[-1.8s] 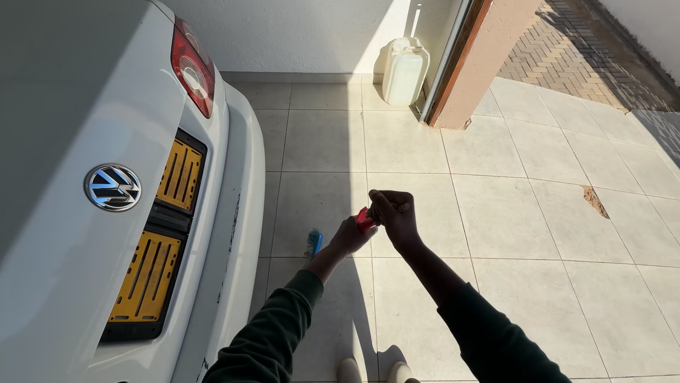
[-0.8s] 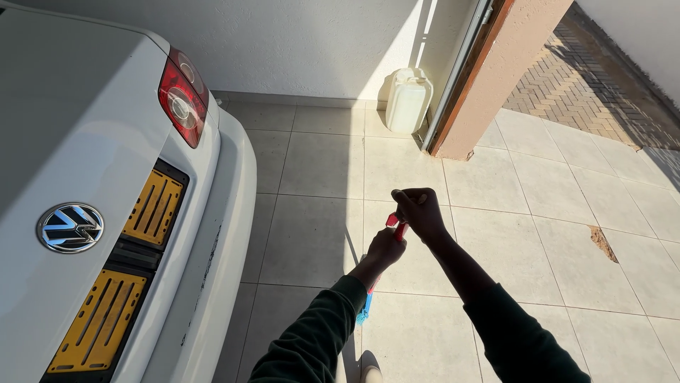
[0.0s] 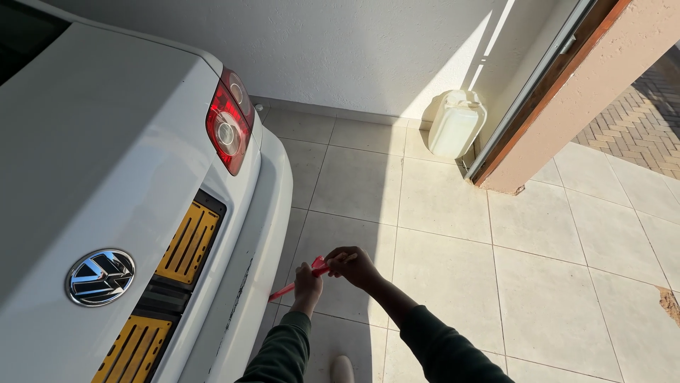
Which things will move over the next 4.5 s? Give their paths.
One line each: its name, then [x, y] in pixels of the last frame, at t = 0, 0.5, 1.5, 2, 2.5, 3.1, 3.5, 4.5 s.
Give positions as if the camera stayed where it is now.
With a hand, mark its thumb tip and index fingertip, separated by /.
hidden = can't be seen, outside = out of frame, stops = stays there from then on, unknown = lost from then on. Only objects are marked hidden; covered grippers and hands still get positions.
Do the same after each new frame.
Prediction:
broom with red handle and blue head: [297, 283] [340, 240] [374, 214] [393, 214] [351, 246] [416, 247] [397, 254] [424, 338]
left hand: [317, 269]/[309, 267] [366, 228]/[362, 230] [407, 213]/[401, 215] [419, 189]/[402, 208] [384, 244]/[372, 246] [433, 248]/[425, 253] [416, 250]/[400, 258] [449, 317]/[438, 319]
right hand: [329, 260]/[326, 261] [376, 211]/[375, 213] [414, 190]/[412, 194] [411, 156]/[410, 170] [383, 217]/[387, 234] [430, 207]/[432, 226] [417, 215]/[419, 234] [432, 284]/[443, 311]

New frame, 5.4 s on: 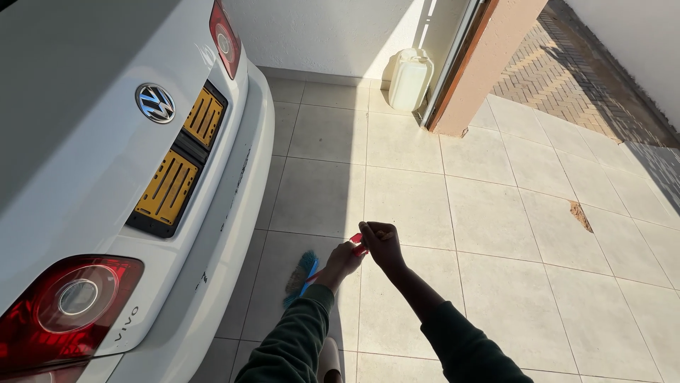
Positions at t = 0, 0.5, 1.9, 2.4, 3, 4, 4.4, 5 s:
broom with red handle and blue head: [334, 264] [395, 271] [323, 186] [306, 134] [310, 49] outside outside outside
left hand: [366, 247]/[357, 257] [419, 247]/[407, 251] [342, 189]/[334, 196] [334, 122]/[326, 127] [316, 53]/[323, 50] outside outside outside
right hand: [360, 225]/[362, 242] [407, 209]/[411, 229] [319, 156]/[324, 177] [318, 88]/[320, 102] [314, 10]/[315, 23] outside outside outside

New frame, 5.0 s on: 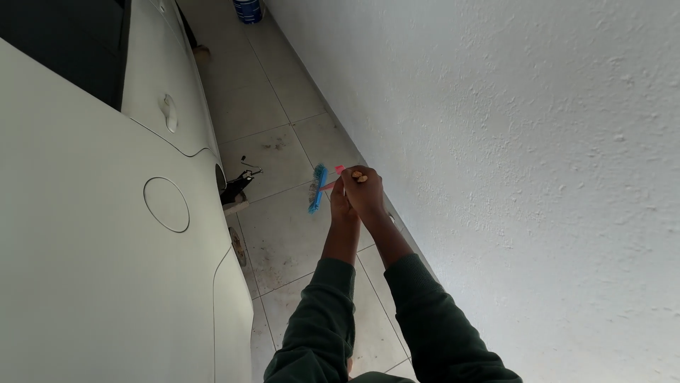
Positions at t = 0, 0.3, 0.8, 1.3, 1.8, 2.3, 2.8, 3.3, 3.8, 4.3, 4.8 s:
broom with red handle and blue head: [334, 184] [315, 125] [271, 65] [245, 34] [228, 1] outside outside outside outside outside outside
left hand: [347, 180]/[352, 166] [329, 145]/[331, 124] [282, 66]/[287, 61] [256, 43]/[262, 42] [237, 10]/[241, 10] outside outside outside outside outside outside
right hand: [347, 171]/[345, 176] [325, 113]/[323, 117] [276, 48]/[276, 54] [247, 13]/[249, 20] outside outside outside outside outside outside outside

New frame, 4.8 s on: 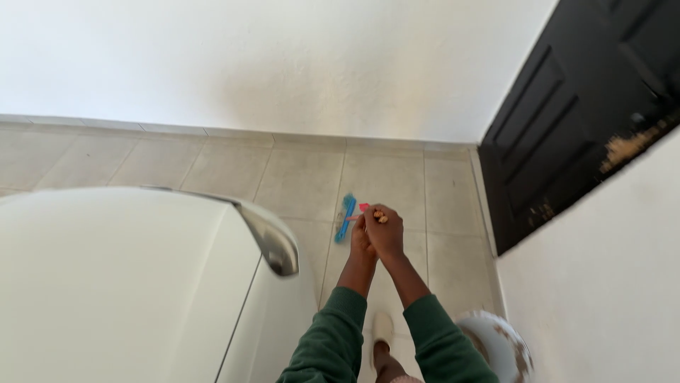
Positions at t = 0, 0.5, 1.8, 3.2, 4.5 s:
broom with red handle and blue head: [357, 218] [330, 191] [342, 78] [319, 76] [406, 58]
left hand: [363, 214]/[373, 210] [339, 188]/[346, 186] [365, 91]/[362, 90] [335, 90]/[331, 89] [412, 76]/[413, 74]
right hand: [367, 211]/[366, 213] [340, 185]/[338, 189] [367, 67]/[362, 70] [326, 47]/[330, 60] [419, 37]/[417, 50]

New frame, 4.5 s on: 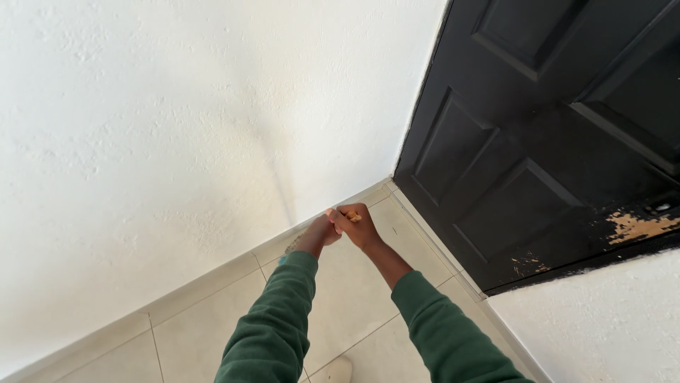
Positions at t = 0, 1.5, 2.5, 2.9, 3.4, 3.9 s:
broom with red handle and blue head: [324, 228] [395, 172] [407, 226] [417, 246] [394, 237] [428, 266]
left hand: [340, 229]/[340, 224] [419, 173]/[414, 172] [434, 237]/[431, 239] [439, 239]/[430, 234] [410, 245]/[398, 240] [443, 281]/[430, 270]
right hand: [329, 213]/[338, 228] [413, 152]/[411, 160] [443, 220]/[439, 232] [453, 200]/[449, 215] [416, 213]/[412, 225] [459, 248]/[455, 264]

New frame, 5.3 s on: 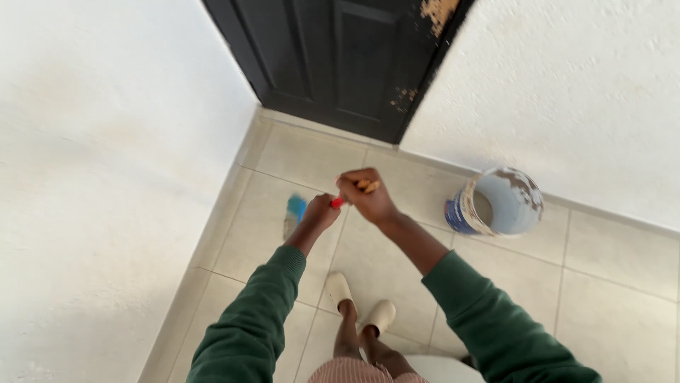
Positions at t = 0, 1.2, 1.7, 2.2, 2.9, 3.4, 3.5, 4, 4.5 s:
broom with red handle and blue head: [324, 209] [330, 258] [422, 257] [415, 202] [443, 222] [516, 238] [510, 230] [496, 246] [519, 257]
left hand: [338, 205]/[337, 204] [345, 246]/[344, 247] [433, 248]/[433, 250] [419, 206]/[416, 204] [454, 229]/[450, 227] [522, 254]/[522, 248] [515, 246]/[515, 238] [494, 260]/[493, 252] [520, 269]/[511, 263]
right hand: [338, 184]/[337, 192] [358, 242]/[363, 256] [476, 238]/[483, 262] [481, 171]/[481, 191] [519, 205]/[516, 228] [639, 236]/[623, 240] [617, 230]/[602, 228] [560, 246]/[552, 262] [618, 248]/[610, 267]

